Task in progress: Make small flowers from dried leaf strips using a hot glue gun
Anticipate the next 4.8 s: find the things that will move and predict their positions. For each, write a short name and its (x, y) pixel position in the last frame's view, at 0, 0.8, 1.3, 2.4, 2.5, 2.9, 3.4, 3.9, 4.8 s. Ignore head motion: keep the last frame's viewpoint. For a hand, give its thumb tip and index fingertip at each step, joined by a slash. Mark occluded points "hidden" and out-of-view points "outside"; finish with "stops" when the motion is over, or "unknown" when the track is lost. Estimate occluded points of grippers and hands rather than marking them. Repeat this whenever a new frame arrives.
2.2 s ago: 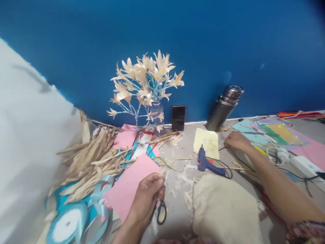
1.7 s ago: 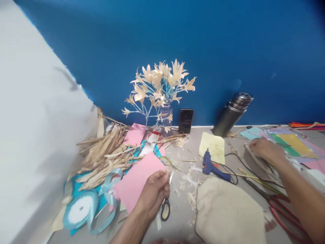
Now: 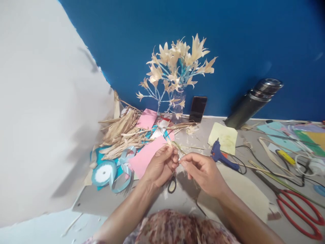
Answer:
small dried-leaf flower: (170, 144) (172, 145) (173, 146) (179, 157) (176, 155) (173, 141) (174, 142) (170, 144) (167, 144)
left hand: (175, 149)/(173, 152) (177, 150)/(176, 153) (178, 151)/(177, 155) (180, 161)/(181, 161) (178, 160)/(179, 161) (179, 161)/(180, 155) (183, 155)/(183, 154) (179, 154)/(179, 158) (180, 154)/(181, 157)
right hand: (182, 162)/(180, 169) (181, 162)/(181, 169) (182, 162)/(180, 169) (184, 159)/(182, 161) (183, 160)/(181, 160) (184, 155)/(182, 157) (184, 153)/(182, 156) (179, 158)/(179, 162) (181, 157)/(179, 158)

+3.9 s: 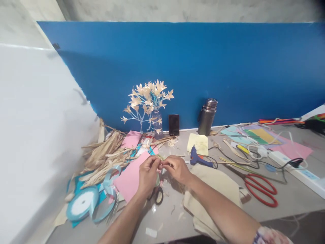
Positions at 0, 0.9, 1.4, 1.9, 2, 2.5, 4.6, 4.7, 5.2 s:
small dried-leaf flower: (152, 152) (150, 154) (148, 154) (158, 156) (166, 160) (170, 165) (175, 135) (171, 138) (154, 146)
left hand: (160, 158)/(161, 163) (161, 160)/(163, 163) (160, 161)/(161, 164) (162, 161)/(165, 163) (163, 162)/(167, 163) (164, 164)/(168, 162) (162, 161)/(165, 165) (162, 161)/(163, 163) (162, 161)/(161, 162)
right hand: (161, 165)/(162, 169) (163, 164)/(162, 166) (162, 162)/(161, 166) (164, 162)/(161, 163) (166, 162)/(162, 164) (167, 165)/(163, 166) (169, 154)/(169, 155) (167, 158)/(165, 158) (162, 166)/(160, 164)

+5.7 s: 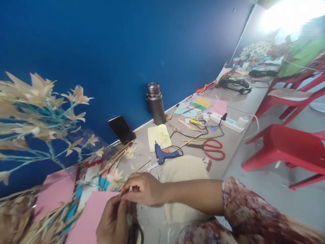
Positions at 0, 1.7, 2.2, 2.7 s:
small dried-leaf flower: (116, 179) (136, 139) (135, 140) (138, 119)
right hand: (119, 201)/(120, 197) (135, 136)/(132, 140) (136, 135)/(133, 139) (140, 137)/(140, 138)

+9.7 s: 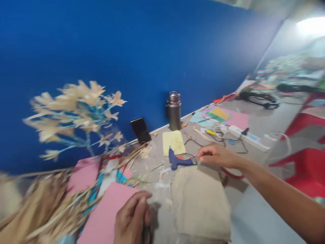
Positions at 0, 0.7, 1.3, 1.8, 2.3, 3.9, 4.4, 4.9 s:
right hand: (201, 158)/(199, 161) (163, 177)/(165, 181) (148, 171)/(152, 173) (148, 176)/(151, 178) (147, 175)/(149, 176) (148, 198)/(148, 197) (147, 198)/(147, 196) (145, 195)/(146, 195)

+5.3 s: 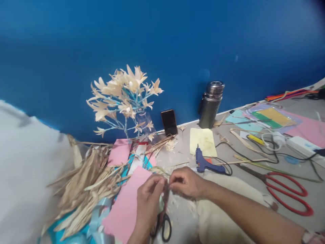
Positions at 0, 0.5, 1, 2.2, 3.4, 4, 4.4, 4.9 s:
left hand: (164, 180)/(167, 183) (145, 204)/(148, 204) (142, 204)/(143, 217) (162, 198)/(166, 201) (161, 178)/(162, 181) stops
right hand: (171, 186)/(172, 188) (179, 161)/(179, 159) (182, 157)/(181, 155) (183, 153)/(184, 153) (162, 178)/(168, 175) (184, 142)/(184, 144) (179, 143)/(178, 143) (177, 144)/(177, 145)

